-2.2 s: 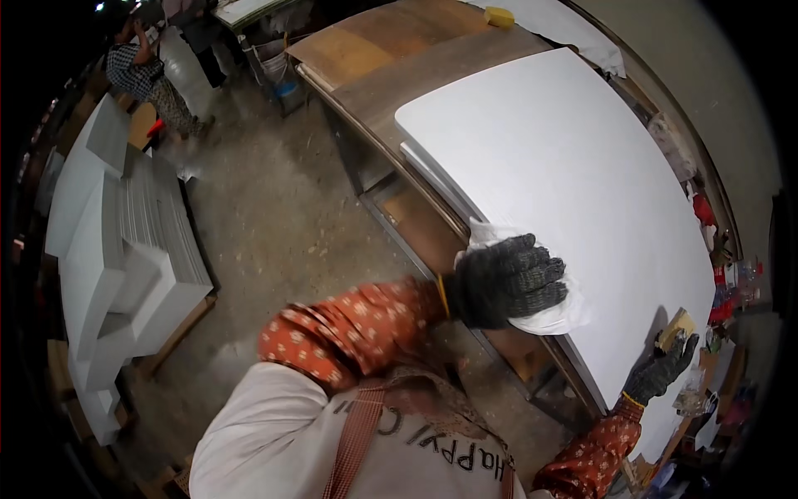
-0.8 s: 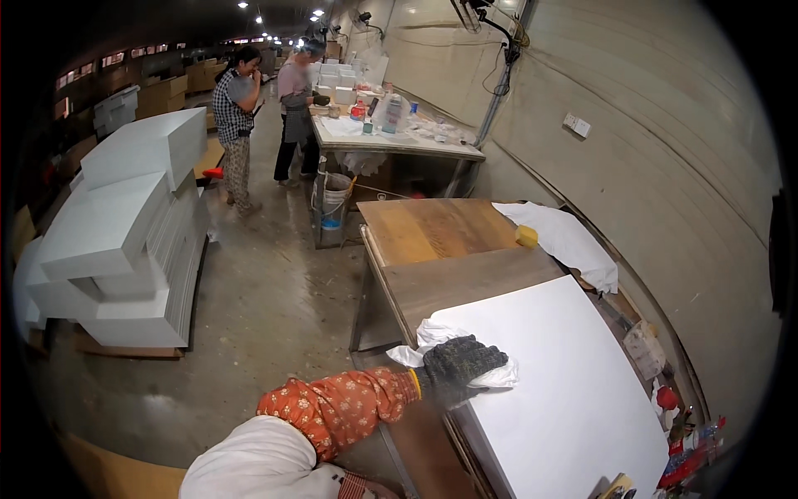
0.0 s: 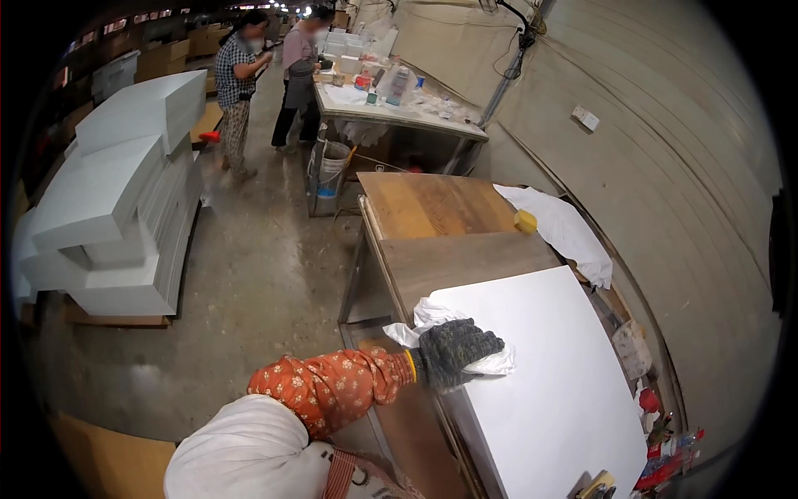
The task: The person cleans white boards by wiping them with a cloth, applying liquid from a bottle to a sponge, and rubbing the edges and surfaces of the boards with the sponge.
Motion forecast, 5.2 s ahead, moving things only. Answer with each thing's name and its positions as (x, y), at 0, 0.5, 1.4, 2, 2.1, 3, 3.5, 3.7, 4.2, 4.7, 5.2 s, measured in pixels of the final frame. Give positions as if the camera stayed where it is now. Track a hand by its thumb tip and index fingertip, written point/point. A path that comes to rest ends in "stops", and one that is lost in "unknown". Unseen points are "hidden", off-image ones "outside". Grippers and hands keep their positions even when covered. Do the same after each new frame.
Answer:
large white board with rounded corners: (549, 380) (549, 380) (549, 380) (549, 380) (549, 380) (560, 496) outside outside outside outside (562, 497)
white wiping cloth: (455, 338) (445, 309) (499, 423) (476, 473) outside outside outside outside hidden hidden hidden
yellow sponge: (598, 485) (597, 496) outside stops
left hand: (476, 371)/(499, 344) (458, 345)/(484, 329) (513, 447)/(528, 424) (500, 491)/(509, 472) outside outside outside outside unknown
right hand: (596, 489)/(613, 482) outside/(602, 496) outside outside outside outside outside outside outside unknown

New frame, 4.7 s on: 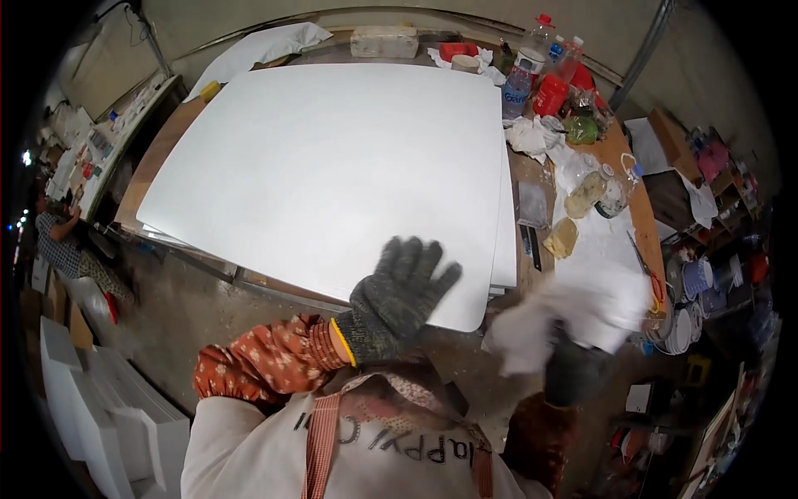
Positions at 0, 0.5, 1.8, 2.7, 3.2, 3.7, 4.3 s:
large white board with rounded corners: (343, 181) (338, 201) (336, 222) (298, 260) (289, 265) (305, 240) (308, 243)
white wiping cloth: (580, 312) (608, 300) (605, 279) stops
yellow sponge: (561, 237) (561, 237) (527, 261) (329, 414) (310, 426) (324, 405) (385, 352)
left hand: (455, 324)/(462, 266) (336, 334)/(360, 322) (304, 369)/(292, 348) (288, 367)/(282, 342) (292, 378)/(274, 349) (297, 376)/(270, 345) (247, 370)/(235, 349)
right hand: (550, 321)/(551, 304) (607, 309)/(628, 294) (535, 291)/(517, 254) (353, 412)/(309, 398) (333, 426)/(293, 417) (319, 396)/(299, 380) (400, 346)/(363, 317)

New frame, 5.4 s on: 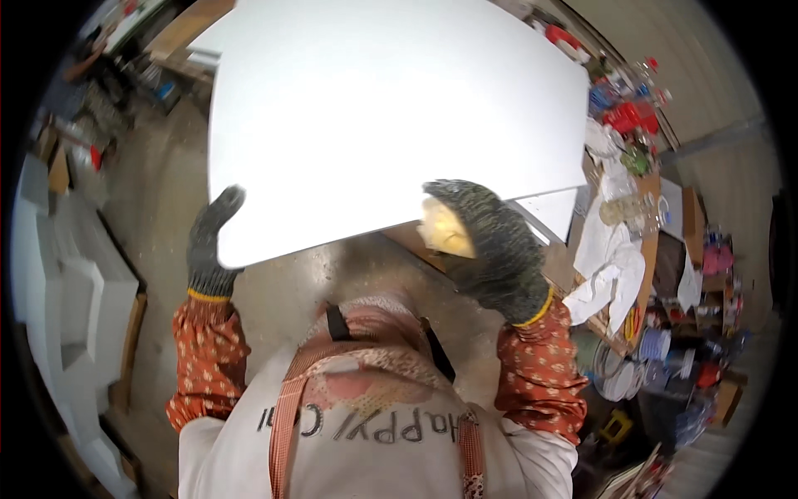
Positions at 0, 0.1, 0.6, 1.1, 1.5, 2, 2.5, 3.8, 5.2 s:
large white board with rounded corners: (387, 112) (381, 113) (375, 99) (369, 81) (397, 69) (381, 68) (382, 62) (374, 93) (369, 129)
yellow sponge: (446, 230) (521, 221) (593, 231) (606, 242) stops
small scraper blade: hidden hidden hidden hidden hidden (666, 91) (567, 192) (472, 224) (406, 239)
left hand: (243, 229)/(237, 197) (237, 235)/(226, 202) (204, 232)/(192, 218) (272, 244)/(260, 224) (286, 254)/(285, 242) (270, 243)/(273, 236) (277, 234)/(307, 224) (324, 234)/(324, 205) (307, 239)/(310, 215)
right hand: (447, 234)/(446, 182) (508, 234)/(524, 188) (581, 238)/(607, 213) (624, 138)/(623, 132) (596, 143)/(594, 137) (665, 143)/(666, 131) (563, 236)/(556, 212) (477, 245)/(461, 228) (416, 276)/(412, 253)

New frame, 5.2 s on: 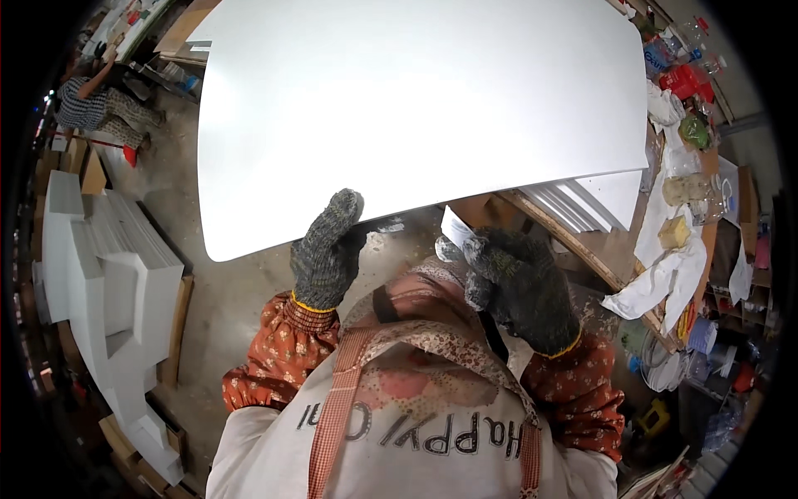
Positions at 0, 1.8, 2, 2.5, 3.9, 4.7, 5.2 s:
small scraper blade: (458, 230) (456, 210) (457, 216) (457, 213) (451, 214) (447, 219) (446, 225)
right hand: (468, 271)/(464, 246) (472, 243)/(469, 207) (464, 246)/(468, 217) (466, 240)/(468, 214) (457, 249)/(463, 217) (463, 246)/(466, 218) (455, 266)/(460, 227)

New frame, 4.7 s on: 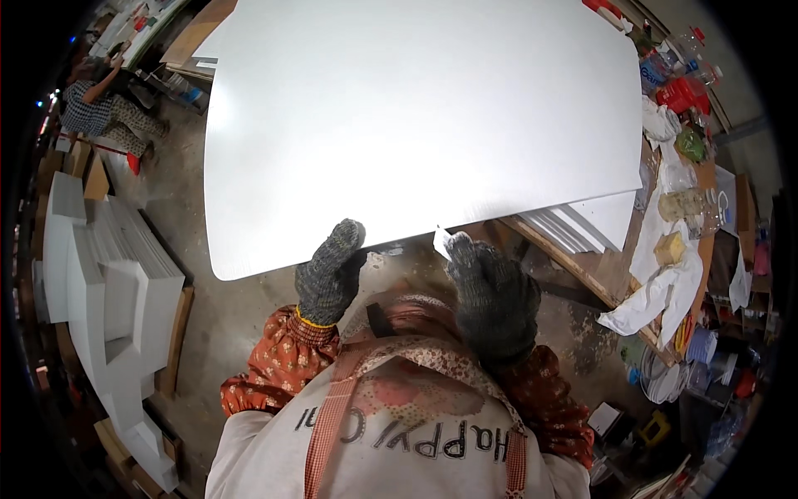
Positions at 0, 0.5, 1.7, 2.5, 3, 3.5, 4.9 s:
large white board with rounded corners: (411, 112) (408, 114) (412, 92) (390, 84) (385, 83) (380, 85) (387, 84)
small scraper blade: (444, 243) (443, 249) hidden (625, 203) (624, 217) (624, 200) (615, 191)
left hand: (348, 247)/(357, 229) (362, 252)/(356, 228) (320, 226)/(333, 215) (562, 164)/(560, 110) (595, 166)/(605, 148) (576, 128)/(568, 88) (599, 130)/(592, 95)
right hand: (460, 269)/(462, 242) (451, 288)/(456, 251) (595, 246)/(604, 224) (631, 225)/(634, 211) (634, 236)/(640, 223) (640, 220)/(643, 197) (625, 218)/(629, 194)

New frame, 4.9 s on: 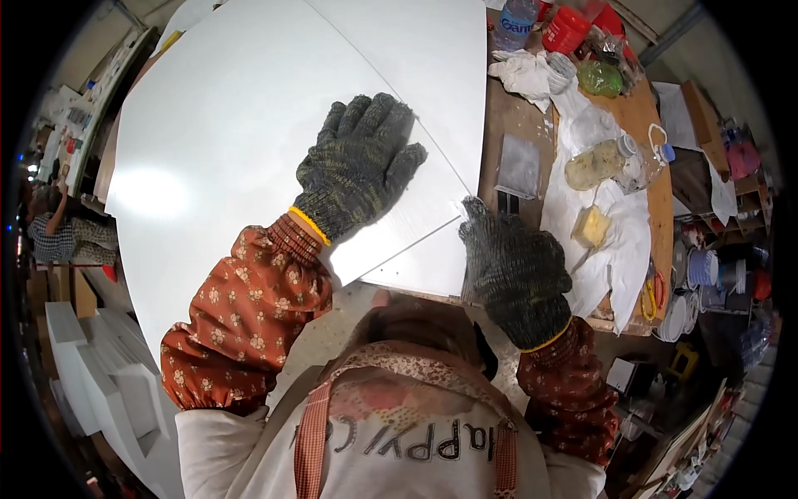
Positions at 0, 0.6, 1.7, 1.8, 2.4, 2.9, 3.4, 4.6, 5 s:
yellow sponge: (591, 227) (591, 227) (591, 227) (591, 227) (578, 223) (538, 133) (517, 113) stops
small scraper blade: (463, 210) (460, 212) hidden hidden hidden hidden (604, 225) (604, 225) hidden
left hand: (413, 151)/(399, 111) (411, 151)/(397, 113) (430, 208)/(418, 130) (434, 200)/(420, 128) (436, 162)/(417, 123) (428, 161)/(412, 127) (394, 144)/(404, 116) (594, 211)/(587, 187) (603, 184)/(579, 127)
right hand: (472, 244)/(471, 213) (472, 242)/(474, 214) (579, 234)/(603, 200) (551, 244)/(568, 209) (571, 239)/(587, 202) (533, 150)/(527, 122) (610, 228)/(649, 226) (601, 276)/(626, 263) (607, 260)/(638, 243)

